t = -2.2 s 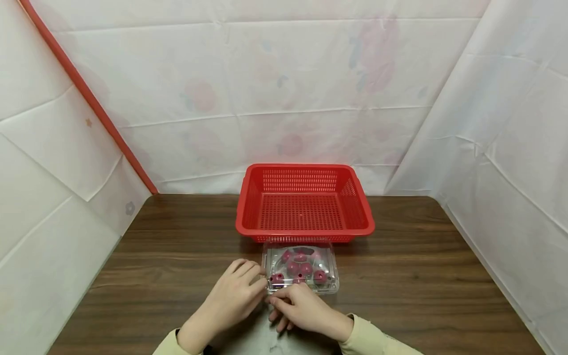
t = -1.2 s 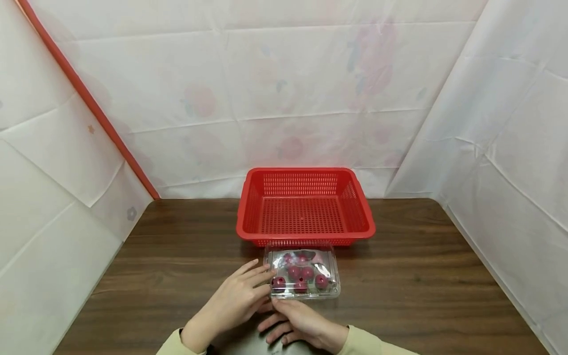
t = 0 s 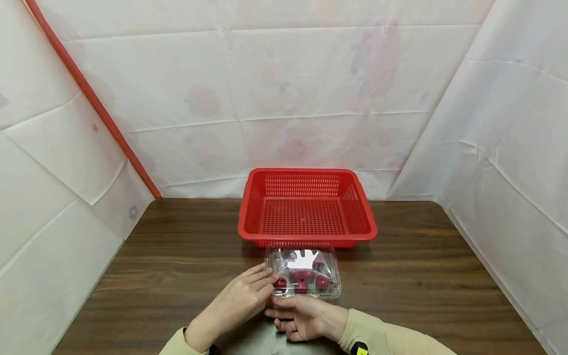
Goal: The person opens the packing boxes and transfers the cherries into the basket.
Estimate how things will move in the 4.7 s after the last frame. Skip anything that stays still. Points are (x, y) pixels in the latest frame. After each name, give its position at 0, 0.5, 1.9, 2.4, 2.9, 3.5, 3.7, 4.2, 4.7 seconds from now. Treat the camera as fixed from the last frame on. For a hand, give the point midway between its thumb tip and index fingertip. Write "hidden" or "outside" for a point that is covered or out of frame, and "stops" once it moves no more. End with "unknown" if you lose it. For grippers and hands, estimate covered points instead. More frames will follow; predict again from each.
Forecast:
left hand: (261, 295) (262, 293) (262, 293) (261, 295) (272, 293) (304, 293) (313, 295) (325, 291) (329, 287)
right hand: (263, 303) (263, 303) (263, 302) (260, 308) (272, 319) (300, 326) (313, 322) (328, 303) (328, 298)

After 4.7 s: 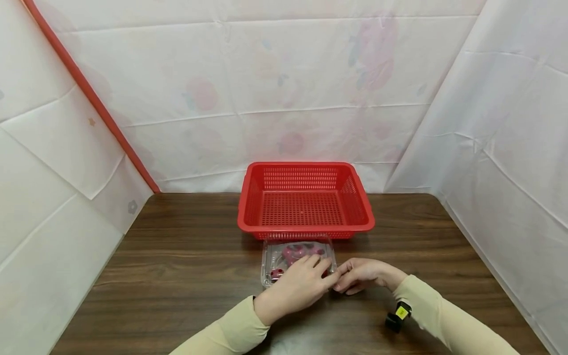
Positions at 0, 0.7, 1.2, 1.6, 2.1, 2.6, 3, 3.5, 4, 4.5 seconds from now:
clear plastic clamshell box: (299, 264) (299, 265) (299, 264) (299, 265) (299, 264) (300, 265) (299, 265) (302, 266) (306, 267) (312, 273)
left hand: (327, 277) (327, 275) (328, 274) (326, 276) (326, 276) (326, 278) (312, 280) (305, 276) (306, 266) (306, 259)
right hand: (327, 289) (330, 288) (330, 290) (330, 290) (331, 290) (328, 289) (326, 285) (329, 283) (335, 282) (343, 279)

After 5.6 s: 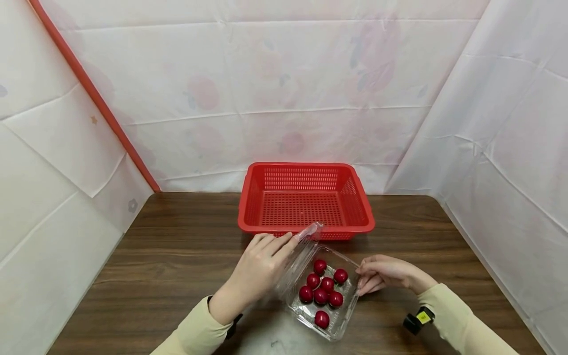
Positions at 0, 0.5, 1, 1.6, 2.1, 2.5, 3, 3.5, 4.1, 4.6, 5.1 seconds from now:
clear plastic clamshell box: (314, 283) (309, 282) (302, 282) (293, 282) (289, 283) (285, 282) (287, 278) (289, 275) stops
left hand: (287, 244) (274, 247) (254, 249) (236, 259) (223, 269) (217, 273) (220, 271) (225, 273) (231, 274) stops
right hand: (352, 276) (347, 269) (344, 265) (338, 260) (334, 259) (330, 255) (331, 251) (333, 250) stops

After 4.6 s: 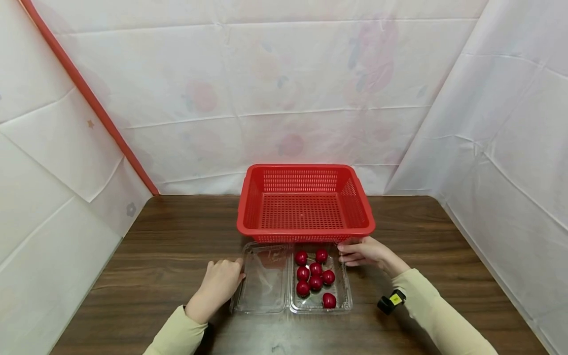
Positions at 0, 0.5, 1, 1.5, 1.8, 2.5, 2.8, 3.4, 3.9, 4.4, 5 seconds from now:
left hand: (232, 276) (232, 274) (252, 260) (275, 266) (280, 267) stops
right hand: (332, 249) (332, 247) (336, 246) (339, 245) (339, 245) (337, 247) (334, 250) (320, 261) (318, 277) stops

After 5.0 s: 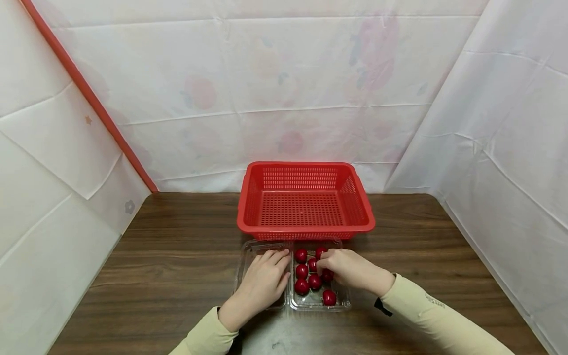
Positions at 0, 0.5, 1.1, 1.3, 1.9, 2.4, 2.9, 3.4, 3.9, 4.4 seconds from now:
dark red cherry: (328, 275) (324, 274) (321, 273) (322, 273) (323, 270) (324, 263) (321, 256) (315, 246) (311, 238) (314, 225)
right hand: (319, 275) (317, 279) (313, 279) (313, 278) (314, 274) (315, 266) (312, 258) (305, 249) (302, 241) (305, 229)

